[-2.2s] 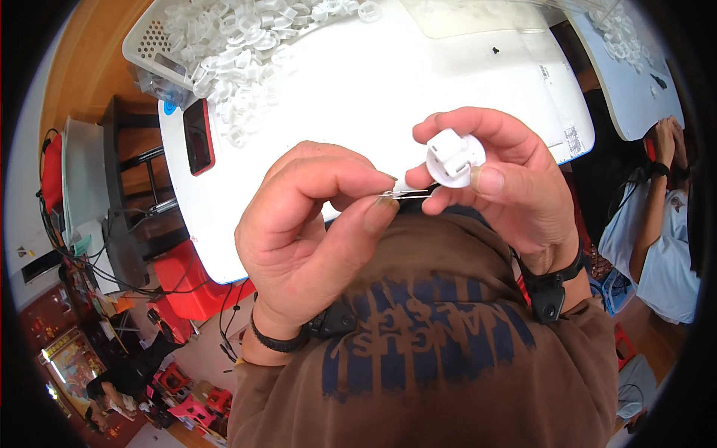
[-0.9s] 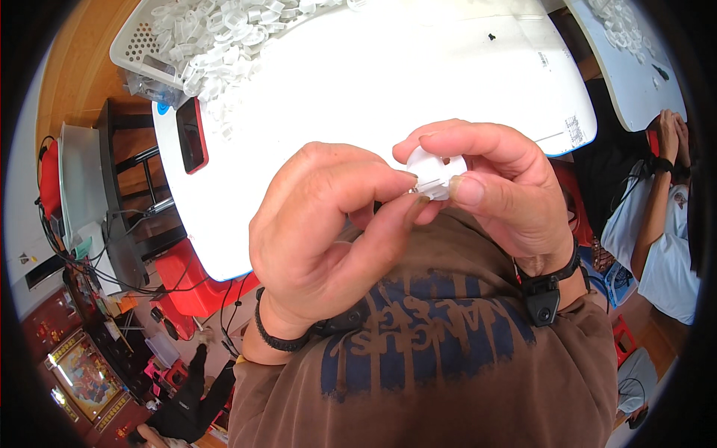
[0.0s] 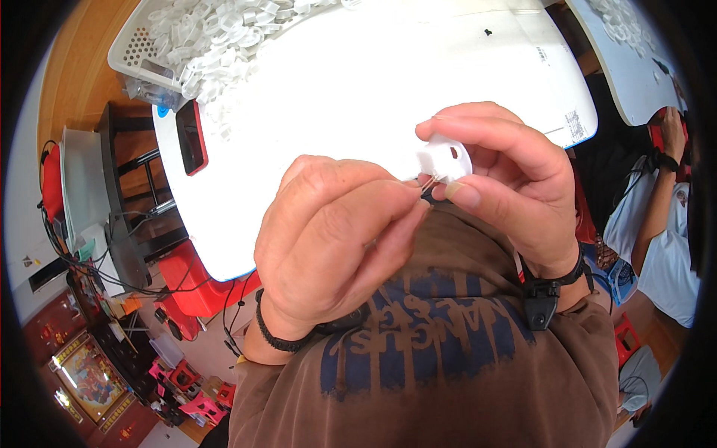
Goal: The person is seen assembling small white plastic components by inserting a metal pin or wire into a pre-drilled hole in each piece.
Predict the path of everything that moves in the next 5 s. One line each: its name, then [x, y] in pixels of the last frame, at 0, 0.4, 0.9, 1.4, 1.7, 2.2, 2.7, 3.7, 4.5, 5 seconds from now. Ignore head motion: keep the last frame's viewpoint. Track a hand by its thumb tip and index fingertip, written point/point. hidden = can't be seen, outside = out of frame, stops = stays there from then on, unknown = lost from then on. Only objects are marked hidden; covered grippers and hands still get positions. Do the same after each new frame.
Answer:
white round plastic socket: [445, 160] [444, 167] [449, 169] [466, 170] [466, 171] [465, 171] [454, 182] [587, 88] [593, 47] [654, 99]
small two-legged metal pin: [427, 185] [422, 189] [429, 188] [447, 190] [449, 191] [454, 191] hidden hidden hidden hidden
left hand: [397, 195]/[400, 188] [403, 196]/[403, 175] [412, 189]/[414, 167] [427, 193]/[431, 174] [431, 190]/[440, 173] [440, 190]/[446, 172] [412, 199]/[422, 184] [386, 185]/[391, 173] [388, 188]/[390, 179] [379, 196]/[381, 186]
right hand: [458, 196]/[435, 124] [461, 194]/[432, 131] [469, 192]/[435, 132] [496, 186]/[446, 126] [497, 184]/[446, 129] [474, 206]/[462, 137] [462, 212]/[454, 160] [579, 89]/[584, 75] [570, 31]/[576, 10] unknown

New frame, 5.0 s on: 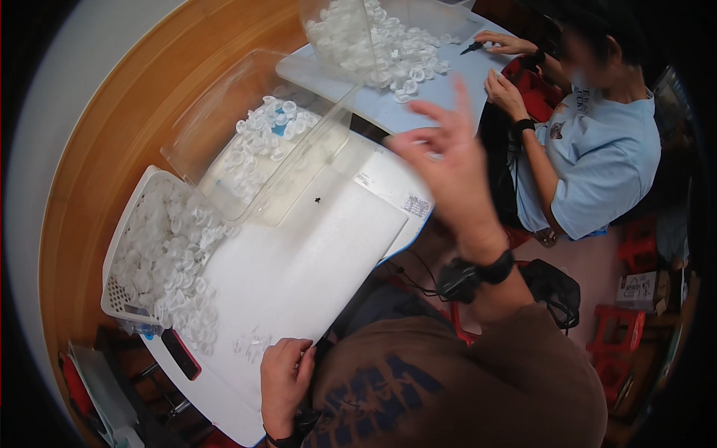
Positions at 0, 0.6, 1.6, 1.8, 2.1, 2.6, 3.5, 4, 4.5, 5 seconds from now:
pile of white plastic sockets: [188, 297] [188, 297] [188, 297] [188, 297] [188, 297] [197, 301] [213, 266] [218, 277] [223, 280] [223, 280]
left hand: [311, 351]/[309, 346] [331, 345]/[330, 338] outside/[155, 445] [225, 396]/[219, 389] [257, 375]/[251, 369] [248, 376]/[240, 370] [230, 270]/[198, 265] [223, 308]/[208, 296] [258, 372]/[252, 366] [278, 341]/[272, 335]
right hand: [400, 146]/[451, 82] [508, 133]/[502, 130] [276, 272]/[269, 256] [265, 301]/[260, 290] [217, 318]/[201, 304] [223, 297]/[206, 295] [275, 272]/[242, 251] [277, 275]/[255, 255] [284, 289]/[274, 275] [280, 288]/[267, 277]

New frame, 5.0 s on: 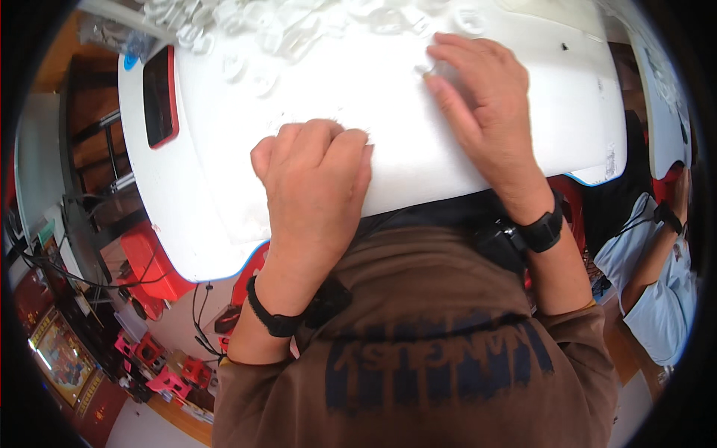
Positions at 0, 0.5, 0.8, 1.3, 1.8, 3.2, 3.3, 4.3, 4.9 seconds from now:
left hand: [359, 156]/[361, 142] [338, 136]/[337, 136] [352, 118]/[348, 118] [378, 101]/[381, 95] [379, 79]/[381, 74] [366, 88]/[358, 101] [364, 90]/[357, 102] [376, 90]/[370, 100] [374, 94]/[366, 101]
right hand: [436, 84]/[437, 54] [412, 94]/[424, 85] [404, 89]/[414, 80] [386, 88]/[391, 85] [377, 88]/[381, 86] [374, 91]/[380, 89] [372, 93]/[379, 90] [393, 89]/[391, 87] [385, 91]/[387, 87]

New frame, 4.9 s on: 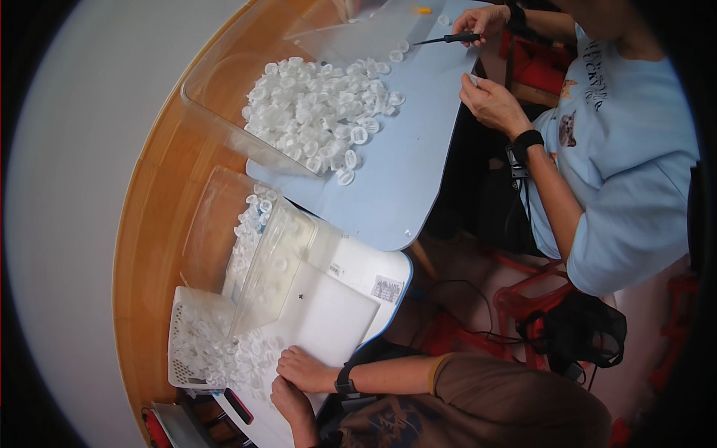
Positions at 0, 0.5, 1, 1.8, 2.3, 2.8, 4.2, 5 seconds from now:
white round plastic socket: hidden hidden [286, 369] [284, 415] [282, 416] [282, 416] [293, 416] [298, 388]
small two-legged metal pin: hidden hidden hidden [275, 429] [285, 421] [284, 421] [297, 423] [294, 391]
left hand: [287, 378]/[288, 381] [290, 378]/[289, 375] [288, 390]/[285, 387] [280, 434]/[266, 429] [287, 425]/[275, 421] [285, 427]/[278, 423] [301, 427]/[288, 424] [309, 422]/[291, 411]
right hand: [286, 377]/[287, 375] [290, 376]/[289, 373] [288, 375]/[282, 365] [295, 425]/[279, 411] [283, 416]/[277, 404] [285, 418]/[276, 403] [306, 422]/[284, 415] [312, 395]/[288, 387]

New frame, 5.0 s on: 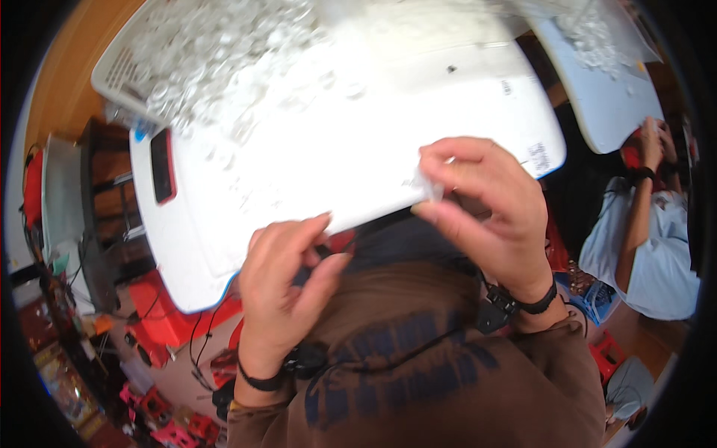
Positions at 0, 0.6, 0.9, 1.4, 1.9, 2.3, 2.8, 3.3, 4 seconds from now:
white round plastic socket: [429, 181] [519, 91] [534, 85] hidden hidden hidden hidden hidden hidden
white round plastic socket: [354, 88] [354, 88] [354, 88] [354, 88] [354, 88] [375, 95] [359, 181] [351, 207] [372, 240]
small two-legged metal pin: hidden hidden hidden hidden hidden hidden hidden [281, 228] [350, 272]
left hand: [334, 258]/[325, 220] [304, 259]/[304, 243] [282, 250]/[278, 238] [258, 222]/[256, 216] [262, 211]/[259, 209] [270, 207]/[270, 202] [261, 202]/[260, 193] [277, 234]/[275, 213] [329, 278]/[327, 267]
right hand: [430, 210]/[425, 169] [522, 95]/[523, 83] [533, 87]/[536, 71] [341, 60]/[321, 21] [347, 86]/[335, 66] [371, 98]/[363, 77] [364, 181]/[348, 160] [374, 192]/[334, 164] [398, 229]/[343, 193]

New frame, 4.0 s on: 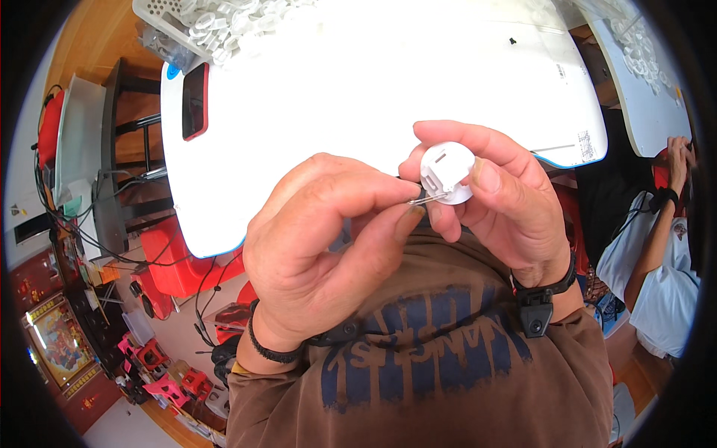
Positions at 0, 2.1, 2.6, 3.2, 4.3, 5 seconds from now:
white round plastic socket: [448, 172] [449, 196] [548, 103] hidden hidden hidden
small two-legged metal pin: [427, 199] [434, 216] hidden hidden hidden hidden
white round plastic socket: hidden hidden hidden hidden [383, 39] [451, 133]
left hand: [400, 206]/[403, 190] [407, 219]/[418, 210] [409, 206]/[410, 173] [379, 197]/[382, 180] [324, 153]/[319, 148] [374, 161]/[375, 139]
right hand: [485, 157]/[415, 124] [461, 211]/[426, 163] [540, 129]/[540, 93] [582, 84]/[587, 74] [401, 52]/[397, 33] [489, 138]/[442, 109]

